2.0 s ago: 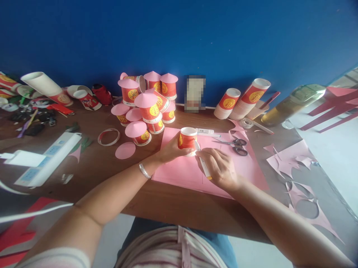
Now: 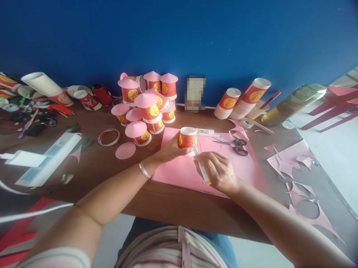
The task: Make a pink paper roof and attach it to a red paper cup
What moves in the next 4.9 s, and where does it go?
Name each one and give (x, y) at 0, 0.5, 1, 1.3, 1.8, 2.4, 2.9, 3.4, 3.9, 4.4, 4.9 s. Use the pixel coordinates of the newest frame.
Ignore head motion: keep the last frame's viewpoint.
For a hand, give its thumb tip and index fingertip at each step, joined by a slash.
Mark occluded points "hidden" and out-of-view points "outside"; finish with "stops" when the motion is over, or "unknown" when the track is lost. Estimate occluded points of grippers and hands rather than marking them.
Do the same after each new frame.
left hand: (197, 151)/(194, 145) (197, 150)/(194, 145) (197, 151)/(195, 144) (197, 151)/(195, 144) (198, 152)/(195, 144) (196, 153)/(193, 139) (197, 154)/(192, 139) (200, 153)/(195, 143) (196, 153)/(192, 139) (197, 155)/(192, 138) (198, 153)/(194, 141)

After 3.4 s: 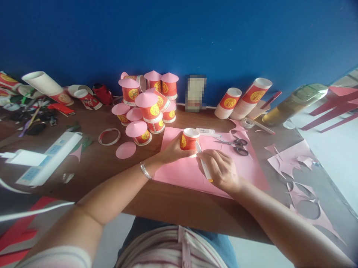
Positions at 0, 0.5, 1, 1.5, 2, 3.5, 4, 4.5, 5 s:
white craft knife with orange end: (204, 166) (201, 169) (198, 170) (202, 169) (201, 167) (199, 169) (204, 169) (203, 167) (203, 165)
right hand: (203, 158)/(197, 157) (197, 162)/(193, 161) (196, 164)/(191, 163) (200, 161)/(195, 161) (200, 160)/(195, 160) (197, 163)/(192, 163) (199, 160)/(196, 159) (200, 159)/(195, 157) (200, 158)/(195, 156)

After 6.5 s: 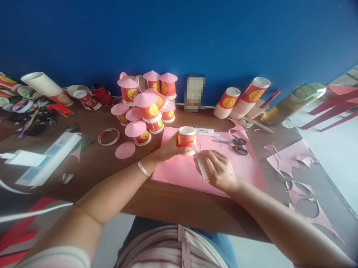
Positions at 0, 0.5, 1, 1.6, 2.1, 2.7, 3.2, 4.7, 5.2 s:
left hand: (195, 150)/(194, 144) (196, 152)/(193, 146) (196, 152)/(193, 143) (195, 150)/(193, 144) (196, 152)/(192, 140) (196, 152)/(191, 140) (197, 150)/(193, 143) (195, 151)/(191, 137) (195, 150)/(190, 138)

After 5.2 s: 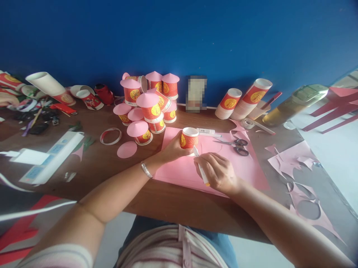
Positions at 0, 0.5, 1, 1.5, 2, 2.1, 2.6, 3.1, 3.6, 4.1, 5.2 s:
white craft knife with orange end: (201, 169) (198, 167) (198, 169) (200, 170) (196, 170) (197, 169) (197, 170) (198, 164) (210, 149) (209, 151) (205, 162)
right hand: (199, 162)/(195, 163) (199, 161)/(193, 162) (198, 163)/(192, 164) (199, 164)/(193, 164) (196, 163)/(192, 165) (196, 163)/(192, 165) (197, 163)/(192, 164) (200, 168)/(191, 168) (207, 150)/(202, 147) (204, 150)/(200, 144) (199, 162)/(193, 154)

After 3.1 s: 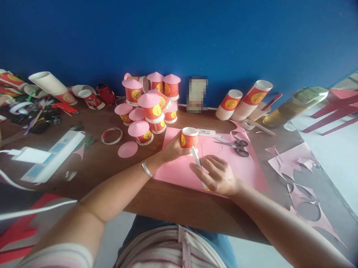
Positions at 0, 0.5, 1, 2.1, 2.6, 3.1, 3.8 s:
white craft knife with orange end: (199, 165) (210, 149) (209, 152) (205, 162) (210, 150) stops
left hand: (198, 150)/(192, 139) (194, 147)/(195, 136) (196, 148)/(195, 138) (196, 149)/(197, 138) (185, 139)/(191, 128) (188, 140)/(196, 136) (195, 150)/(197, 135)
right hand: (200, 169)/(191, 168) (208, 150)/(203, 148) (204, 151)/(201, 144) (200, 163)/(194, 154) (205, 150)/(201, 148) (204, 151)/(201, 153) (206, 151)/(203, 154)

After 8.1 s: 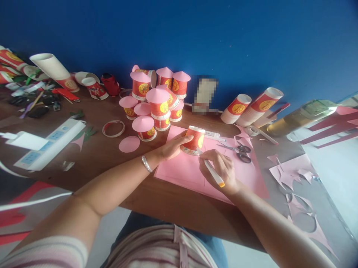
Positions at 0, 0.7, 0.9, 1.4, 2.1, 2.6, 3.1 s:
white craft knife with orange end: (212, 170) (214, 171) (214, 170) (214, 171) (212, 172) (215, 172) (202, 177)
right hand: (204, 156)/(201, 160) (206, 157)/(202, 160) (206, 157)/(202, 159) (205, 157)/(201, 160) (205, 158)/(201, 161) (204, 159)/(201, 159) (193, 166)/(191, 166)

